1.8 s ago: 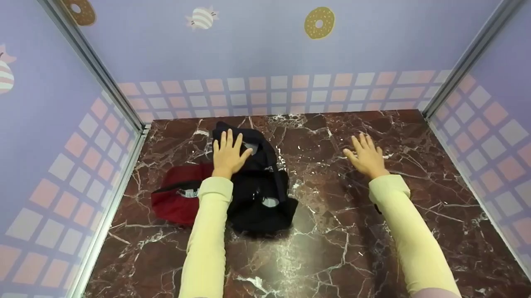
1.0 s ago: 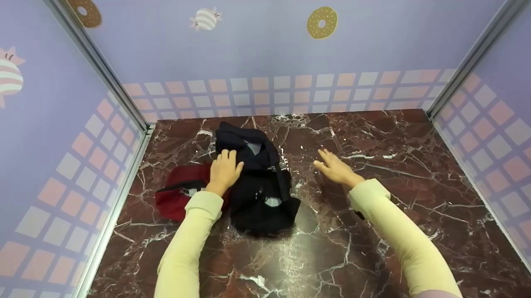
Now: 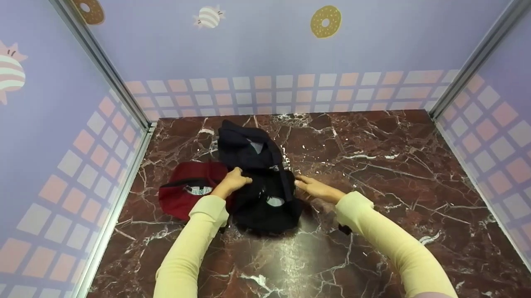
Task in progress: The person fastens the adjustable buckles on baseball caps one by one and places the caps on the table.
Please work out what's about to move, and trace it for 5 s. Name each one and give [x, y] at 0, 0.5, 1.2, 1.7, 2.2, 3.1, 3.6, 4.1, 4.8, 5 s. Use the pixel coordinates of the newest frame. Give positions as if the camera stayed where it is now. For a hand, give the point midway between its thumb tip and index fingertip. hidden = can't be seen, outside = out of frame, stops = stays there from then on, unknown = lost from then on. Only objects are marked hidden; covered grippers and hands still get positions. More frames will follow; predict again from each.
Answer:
black baseball cap with gold R: [265, 201] [274, 203] [296, 202] [304, 199] [312, 196] [320, 196] stops
left hand: [244, 171] [251, 170] [268, 170] [276, 168] [281, 166] [271, 157] [276, 151] [303, 163] [306, 191] [305, 191]
right hand: [293, 176] [296, 181] [314, 177] [322, 174] [328, 169] [323, 170] [322, 180] stops

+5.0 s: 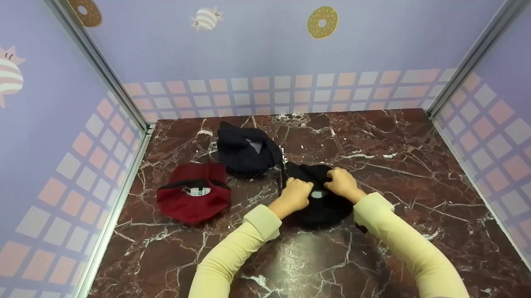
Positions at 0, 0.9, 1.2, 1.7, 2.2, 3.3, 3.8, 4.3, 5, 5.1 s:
left hand: [303, 191] [296, 177] [293, 179] [290, 180] [298, 181] [308, 182] [309, 183] [306, 186] [301, 187] [301, 188]
right hand: [324, 178] [329, 175] [331, 176] [329, 187] [322, 190] [316, 190] [312, 200] [321, 208] [331, 219] [335, 218]

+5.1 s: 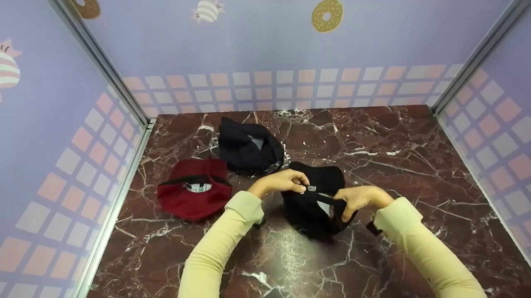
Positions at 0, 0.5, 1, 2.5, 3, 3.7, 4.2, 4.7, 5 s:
black baseball cap with gold R: [317, 201] [318, 201] [316, 201] [318, 200] [317, 187] [314, 181] [311, 188] [309, 194] [307, 197]
left hand: [303, 185] [301, 190] [297, 184] [294, 168] [291, 156] [283, 154] [283, 161] [278, 160] [280, 165]
right hand: [337, 216] [339, 198] [346, 171] [334, 181] unknown

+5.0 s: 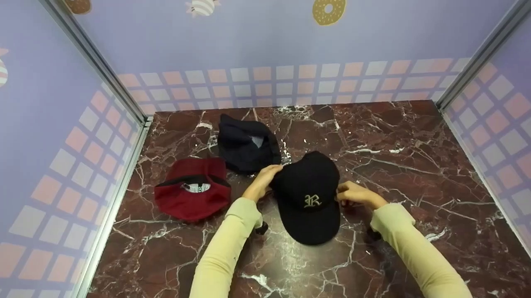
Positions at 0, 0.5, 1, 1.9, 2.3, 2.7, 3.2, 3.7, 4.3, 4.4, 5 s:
black baseball cap with gold R: [308, 197] [308, 200] [308, 200] [308, 204] [309, 206] [308, 207] [307, 208] [307, 208] [308, 209] [308, 209] [311, 207]
left hand: [280, 164] [278, 163] [276, 162] [284, 178] [285, 179] [285, 179] [287, 183] [291, 185] [289, 187] [288, 186] [291, 182]
right hand: [334, 196] [337, 178] [319, 160] [302, 167] [303, 168] [305, 166] [311, 164] [313, 161] [324, 169] [323, 172] [314, 172]

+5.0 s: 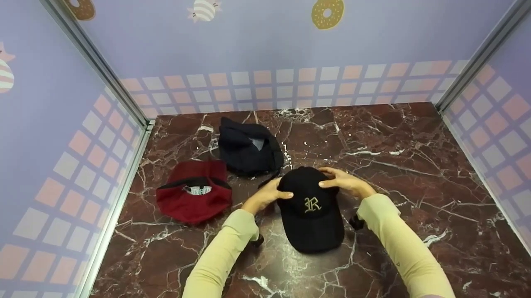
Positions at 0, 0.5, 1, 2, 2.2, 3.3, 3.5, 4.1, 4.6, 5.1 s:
left hand: [292, 184] [294, 182] [293, 181] [302, 171] [305, 170] [306, 178] [304, 177] [290, 176] [281, 196] [282, 193]
right hand: [315, 174] [314, 175] [317, 169] [319, 161] [319, 159] [320, 171] [327, 180] [335, 187] [338, 189] [340, 187]

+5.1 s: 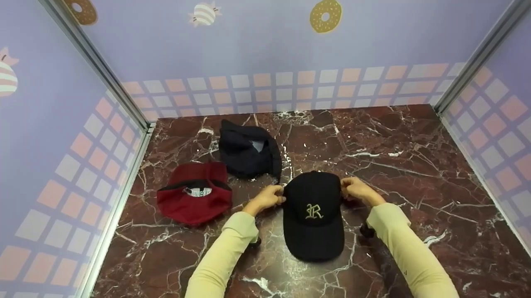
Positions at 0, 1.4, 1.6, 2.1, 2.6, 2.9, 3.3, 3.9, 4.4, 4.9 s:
black baseball cap with gold R: [314, 215] [319, 204] [319, 204] [319, 197] [321, 188] [324, 183] [325, 179] [327, 175] stops
left hand: [282, 195] [286, 188] [287, 187] [291, 183] [292, 180] [296, 179] [298, 179] [303, 177] stops
right hand: [339, 189] [344, 176] [343, 178] [342, 177] [343, 172] [346, 169] [345, 167] [344, 164] [346, 164] [350, 162]

